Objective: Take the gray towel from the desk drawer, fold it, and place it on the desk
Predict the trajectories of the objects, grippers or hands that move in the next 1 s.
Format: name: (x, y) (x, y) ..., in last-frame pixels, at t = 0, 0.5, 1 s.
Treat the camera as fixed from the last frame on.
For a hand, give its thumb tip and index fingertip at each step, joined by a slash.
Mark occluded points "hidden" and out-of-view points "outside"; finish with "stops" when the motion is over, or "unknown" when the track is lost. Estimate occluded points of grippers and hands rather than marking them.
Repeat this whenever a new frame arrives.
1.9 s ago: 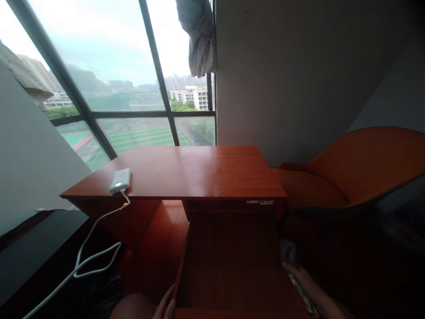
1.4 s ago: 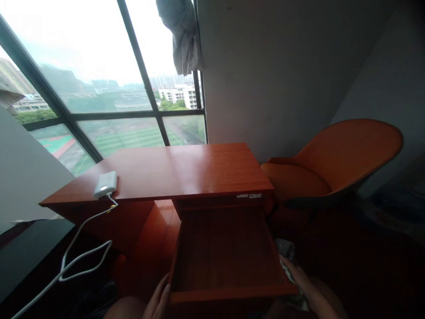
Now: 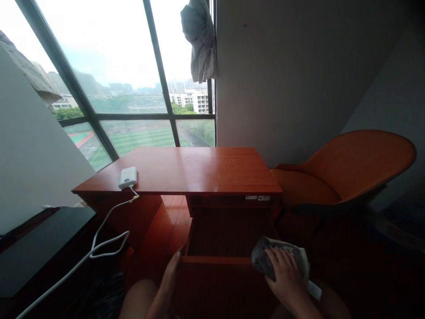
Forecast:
gray patterned towel: (282, 261) (198, 260) (201, 261)
left hand: (179, 251)/(184, 247) (175, 266)/(181, 256) (177, 267)/(179, 257)
right hand: (270, 273)/(265, 252) (175, 283)/(186, 249) (189, 273)/(187, 252)

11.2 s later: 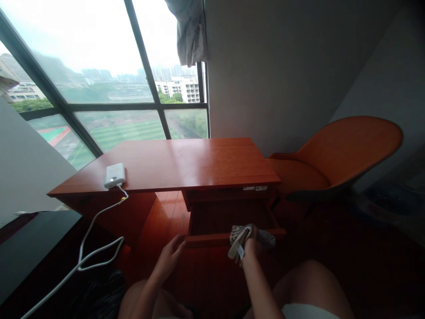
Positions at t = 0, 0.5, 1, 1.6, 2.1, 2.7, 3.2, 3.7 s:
gray patterned towel: (247, 239) (273, 238) (208, 242) (209, 241) (267, 236) (250, 242) (197, 254) (275, 243)
left hand: (186, 242)/(186, 236) (187, 242)/(187, 237) (176, 239)/(186, 236) (184, 238)/(187, 233) stops
right hand: (252, 226)/(247, 230) (275, 224)/(273, 228) (214, 228)/(203, 233) (224, 225)/(213, 228) (273, 220)/(272, 223) (262, 234)/(257, 234) (212, 236)/(199, 238) (280, 232)/(279, 232)

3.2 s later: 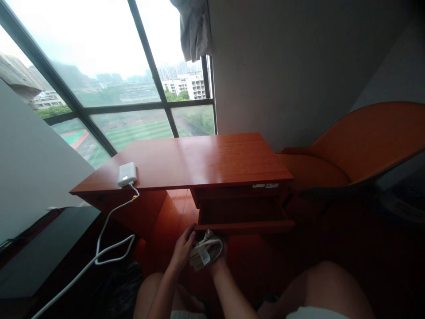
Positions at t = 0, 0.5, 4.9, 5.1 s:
gray patterned towel: (207, 251) (288, 243) (260, 254) (265, 263)
red-brown wooden desk drawer: (242, 214) (242, 215) (237, 196) (237, 196)
left hand: (195, 232)/(196, 225) (195, 233)/(197, 225) (283, 294)/(281, 270) (260, 274)/(261, 262)
right hand: (221, 233)/(208, 235) (293, 231)/(292, 231) (277, 243)/(268, 253) (276, 247)/(269, 255)

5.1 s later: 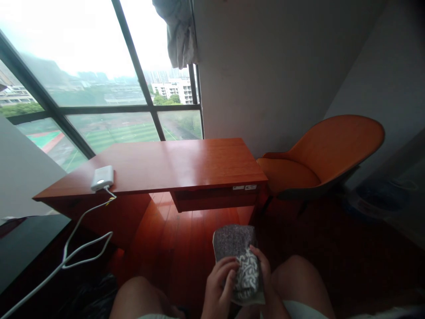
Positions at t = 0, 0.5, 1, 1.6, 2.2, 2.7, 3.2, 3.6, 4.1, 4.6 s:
gray patterned towel: (237, 261) (231, 258) (226, 243) (223, 258) (221, 268) (219, 266) (221, 268) (219, 263) (223, 256) (219, 167)
left hand: (231, 272)/(234, 261) (218, 261)/(221, 255) (200, 247)/(212, 242) (217, 254)/(217, 245) (219, 253)/(220, 252) (217, 251)/(215, 249) (213, 253)/(210, 257) (216, 252)/(219, 253) (218, 246)/(218, 238) (204, 169)/(198, 158)
right hand: (249, 245)/(243, 253) (250, 237)/(238, 238) (243, 235)/(240, 228) (238, 257)/(235, 243) (225, 248)/(222, 246) (226, 253)/(221, 245) (233, 249)/(230, 243) (220, 257)/(215, 249) (246, 242)/(239, 241) (238, 168)/(240, 160)

